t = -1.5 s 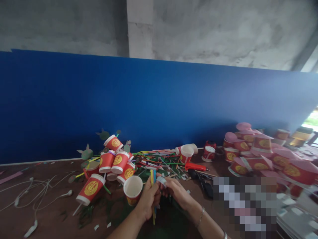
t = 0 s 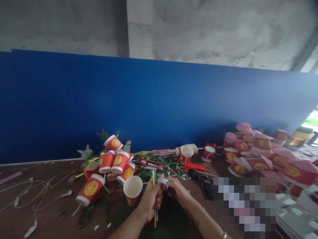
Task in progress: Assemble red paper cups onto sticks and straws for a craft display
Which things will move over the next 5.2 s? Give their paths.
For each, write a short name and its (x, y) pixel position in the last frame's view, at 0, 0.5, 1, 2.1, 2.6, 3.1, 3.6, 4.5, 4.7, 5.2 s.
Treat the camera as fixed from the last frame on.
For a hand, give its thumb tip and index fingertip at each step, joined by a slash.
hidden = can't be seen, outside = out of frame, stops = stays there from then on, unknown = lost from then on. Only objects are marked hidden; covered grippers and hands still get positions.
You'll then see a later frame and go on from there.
right hand: (166, 182)/(165, 189) (166, 183)/(167, 191) (167, 186)/(166, 192) (165, 182)/(165, 191) (164, 181)/(166, 188) (164, 183)/(166, 189) (168, 186)/(166, 190) (163, 180)/(161, 188) (162, 181)/(161, 190) (163, 183)/(158, 185)

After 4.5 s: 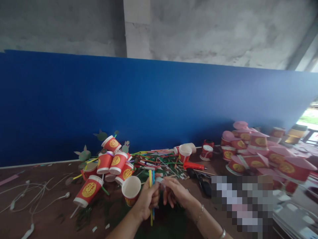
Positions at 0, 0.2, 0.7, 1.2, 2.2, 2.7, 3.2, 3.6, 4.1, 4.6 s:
right hand: (161, 180)/(160, 188) (160, 180)/(159, 189) (161, 182)/(157, 185) (162, 183)/(156, 184) (163, 182)/(158, 184) (163, 182)/(157, 184) (163, 183)/(158, 186) (164, 186)/(158, 185) (163, 185)/(159, 187) (162, 182)/(158, 185)

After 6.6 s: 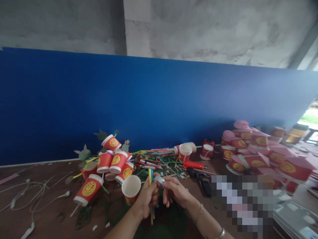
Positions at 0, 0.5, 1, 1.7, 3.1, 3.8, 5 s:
left hand: (159, 179)/(158, 179) (158, 178)/(156, 180) (158, 178)/(157, 180) (163, 180)/(161, 183) (163, 181)/(159, 186) stops
right hand: (162, 181)/(158, 187) (162, 181)/(158, 186) (160, 181)/(157, 185) (166, 183)/(157, 171) (168, 179)/(160, 171) (165, 179)/(161, 174) (167, 180)/(159, 172)

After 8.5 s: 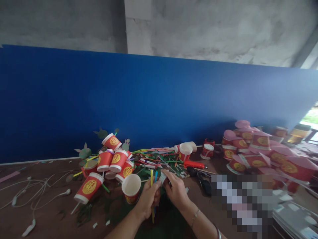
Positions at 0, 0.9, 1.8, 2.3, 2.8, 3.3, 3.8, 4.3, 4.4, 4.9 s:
bundle of yellow and blue straws: (153, 195) (152, 194) (150, 190) (149, 190) (151, 191) (151, 191) (153, 193) (156, 196) (156, 198) (157, 206)
small roll of clear tape: (162, 178) (161, 179) (160, 178) (161, 179) (163, 181) (164, 182) (168, 179) (168, 177) (169, 177) (165, 177)
left hand: (161, 179)/(157, 184) (158, 179)/(156, 184) (156, 174)/(152, 179) (156, 174)/(152, 181) (157, 176)/(153, 181) (158, 177)/(155, 181) (157, 176)/(159, 176) (159, 175)/(164, 185) (160, 177)/(165, 186) (168, 189)/(170, 200)
right hand: (168, 180)/(160, 171) (167, 181)/(160, 172) (165, 181)/(160, 176) (163, 183)/(159, 178) (164, 183)/(159, 176) (165, 183)/(159, 183) (167, 173)/(164, 174) (168, 171)/(166, 172) (168, 171)/(166, 171) (164, 173)/(163, 176)

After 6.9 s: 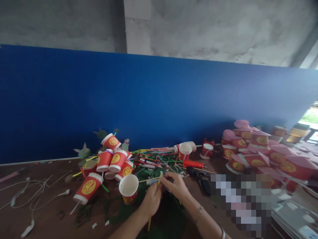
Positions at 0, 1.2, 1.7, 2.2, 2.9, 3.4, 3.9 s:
bundle of yellow and blue straws: (155, 199) (153, 198) (153, 198) (153, 197) (152, 196) (153, 203) (156, 208)
left hand: (165, 182)/(164, 191) (158, 174)/(160, 189) (157, 174)/(160, 188) (158, 175)/(161, 186) (156, 175)/(159, 186) (161, 181)/(163, 196) (168, 190)/(168, 209)
right hand: (161, 177)/(163, 185) (164, 177)/(161, 172) (163, 180)/(160, 174) (164, 178)/(161, 173) (164, 181)/(158, 172) (162, 183)/(158, 173) (167, 180)/(160, 172)

